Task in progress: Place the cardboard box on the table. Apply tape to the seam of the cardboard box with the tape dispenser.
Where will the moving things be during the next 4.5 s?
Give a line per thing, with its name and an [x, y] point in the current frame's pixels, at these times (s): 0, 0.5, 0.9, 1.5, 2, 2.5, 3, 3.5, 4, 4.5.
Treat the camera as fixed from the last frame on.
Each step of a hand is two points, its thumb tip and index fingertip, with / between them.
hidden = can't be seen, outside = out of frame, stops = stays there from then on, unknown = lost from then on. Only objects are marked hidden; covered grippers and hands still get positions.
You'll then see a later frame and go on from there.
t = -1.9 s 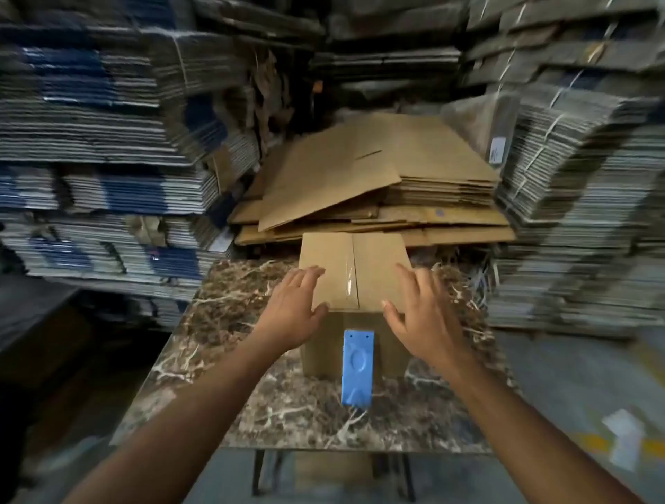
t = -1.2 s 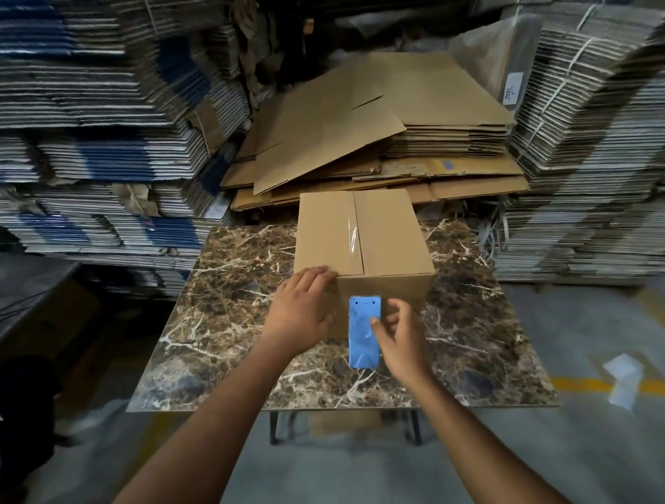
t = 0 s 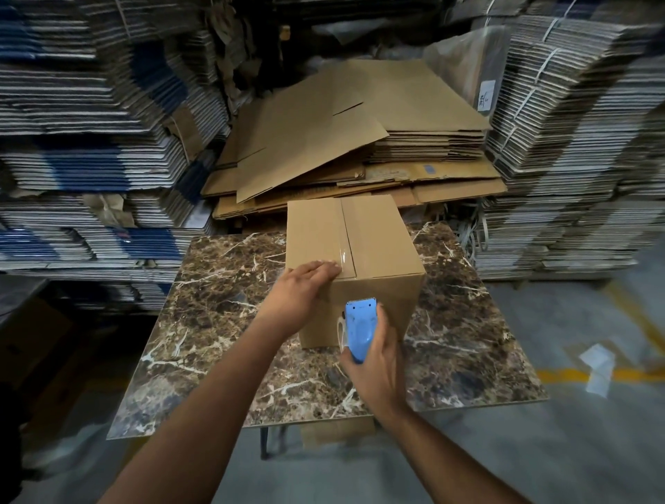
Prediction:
blue tape dispenser with clear tape roll: [359, 330] [361, 330] [363, 334] [360, 333] [362, 333] [362, 334] [363, 335] [365, 343] [362, 332] [360, 329]
left hand: [319, 287]/[337, 263] [322, 287]/[347, 270] [319, 287]/[347, 267] [323, 284]/[347, 266] [318, 284]/[346, 264] [319, 285]/[346, 265] [314, 288]/[346, 264] [313, 286]/[346, 264] [318, 285]/[346, 266] [334, 287]/[346, 267]
right hand: [344, 354]/[381, 309] [344, 357]/[373, 307] [347, 359]/[378, 309] [342, 358]/[379, 319] [342, 350]/[355, 342] [342, 351]/[356, 350] [341, 361]/[356, 359] [342, 373]/[358, 370] [342, 350]/[357, 360] [346, 335]/[359, 345]

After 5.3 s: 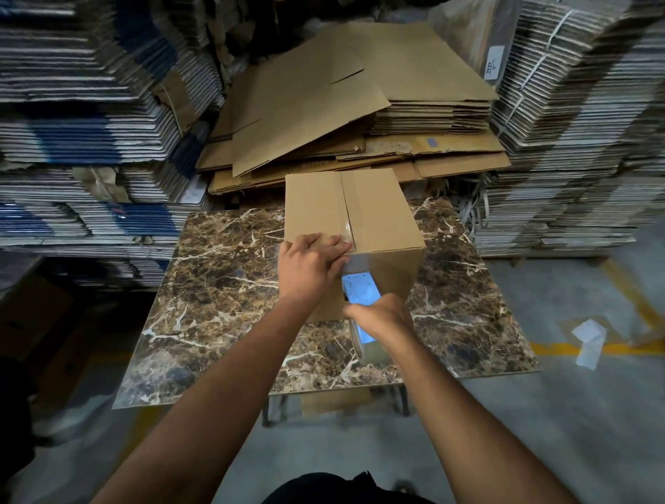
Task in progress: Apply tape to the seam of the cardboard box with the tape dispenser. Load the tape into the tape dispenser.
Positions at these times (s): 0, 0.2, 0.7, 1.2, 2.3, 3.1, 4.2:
blue tape dispenser with clear tape roll: [364, 310] [373, 412] [363, 340] [369, 302] [385, 327] [373, 320] [334, 290]
left hand: [344, 257]/[344, 243] [344, 257]/[345, 242] [342, 256]/[344, 240] [339, 261]/[345, 237] [338, 299]/[341, 287] [354, 355]/[340, 326] [309, 291]/[338, 293]
right hand: [344, 307]/[360, 312] [350, 410]/[367, 417] [347, 359]/[358, 361] [360, 326]/[381, 273] [393, 320]/[379, 306] [373, 310]/[367, 302] [332, 342]/[354, 311]

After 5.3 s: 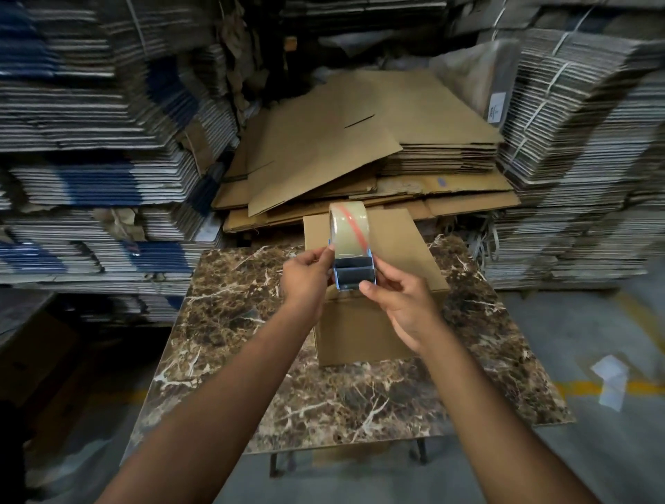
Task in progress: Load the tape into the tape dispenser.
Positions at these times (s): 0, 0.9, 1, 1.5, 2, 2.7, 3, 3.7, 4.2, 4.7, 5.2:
left hand: [330, 249]/[334, 251] [353, 297]/[343, 279] [355, 301]/[342, 279] [354, 281]/[342, 261] [358, 286]/[348, 266] [358, 285]/[340, 244] [359, 284]/[343, 246] [358, 283]/[346, 258] [358, 281]/[340, 246] [361, 280]/[351, 232] [361, 283]/[341, 253]
right hand: [360, 290]/[365, 259] [380, 292]/[375, 262] [373, 292]/[372, 264] [376, 268]/[374, 266] [380, 272]/[376, 271] [379, 279]/[373, 272] [382, 271]/[373, 271] [383, 275]/[371, 274] [379, 283]/[373, 283] [382, 280]/[377, 279] [381, 279]/[377, 279]

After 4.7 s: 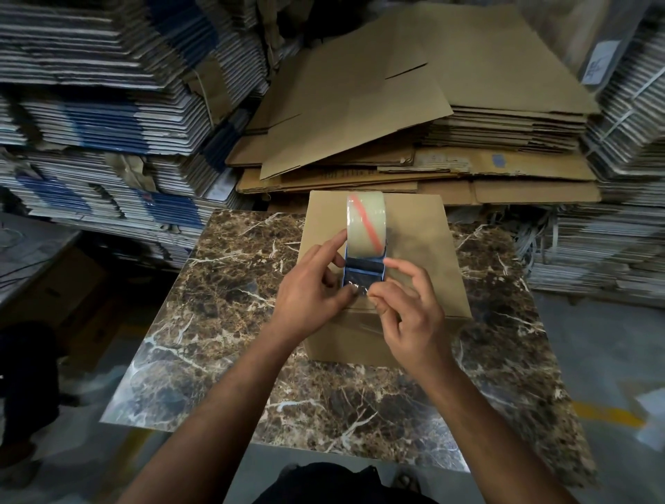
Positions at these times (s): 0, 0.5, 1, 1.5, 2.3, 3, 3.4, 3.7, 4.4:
left hand: [356, 288]/[351, 227] [356, 292]/[335, 251] [343, 289]/[344, 282] [348, 295]/[338, 263] [349, 292]/[350, 279] [358, 297]/[350, 266] [369, 304]/[337, 256] [368, 304]/[333, 253] [362, 306]/[351, 265]
right hand: [382, 293]/[375, 292] [380, 293]/[376, 292] [383, 285]/[378, 281] [385, 287]/[379, 281] [367, 287]/[369, 277] [369, 302]/[369, 289] [369, 301]/[368, 289] [370, 299]/[369, 291] [366, 303]/[365, 295]

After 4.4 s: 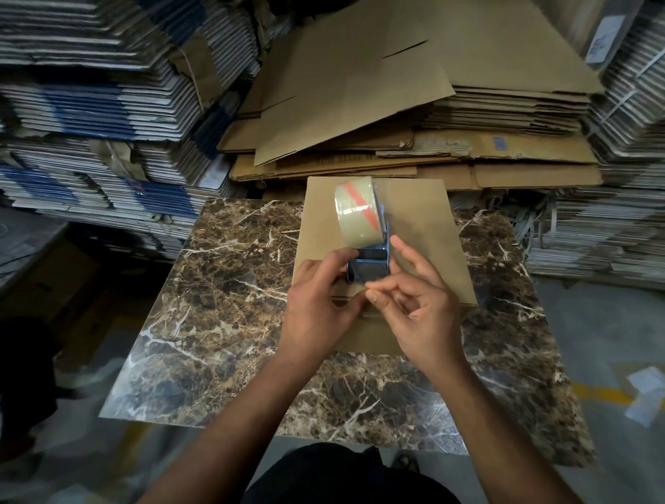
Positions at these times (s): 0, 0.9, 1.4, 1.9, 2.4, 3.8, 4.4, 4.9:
left hand: [366, 296]/[355, 254] [360, 286]/[360, 281] [354, 285]/[357, 286] [354, 282]/[356, 284] [355, 288]/[357, 288] [358, 298]/[318, 290] [368, 303]/[339, 282] [354, 304]/[342, 284]
right hand: [370, 293]/[369, 285] [390, 291]/[390, 282] [391, 286]/[390, 284] [390, 285]/[390, 289] [384, 288]/[385, 294] [382, 295]/[407, 292] [371, 302]/[390, 294] [382, 310]/[398, 291]

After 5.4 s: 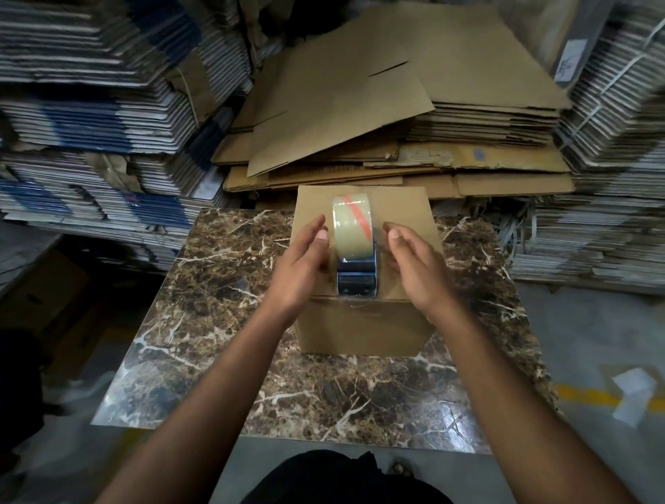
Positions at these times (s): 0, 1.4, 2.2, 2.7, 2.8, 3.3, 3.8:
blue tape dispenser with clear tape roll: [354, 244] [352, 246] [329, 267] [248, 305] [230, 307] [210, 271] [237, 266]
left hand: [326, 231]/[324, 216] [374, 301]/[328, 271] [302, 301]/[280, 267] [206, 314]/[221, 329] [206, 328]/[216, 330] [191, 285]/[194, 286] [219, 266]/[217, 274]
right hand: [389, 229]/[376, 225] [378, 265]/[372, 261] [341, 221]/[334, 241] [247, 263]/[244, 272] [226, 267]/[224, 275] [225, 266]/[247, 259] [234, 297]/[228, 295]

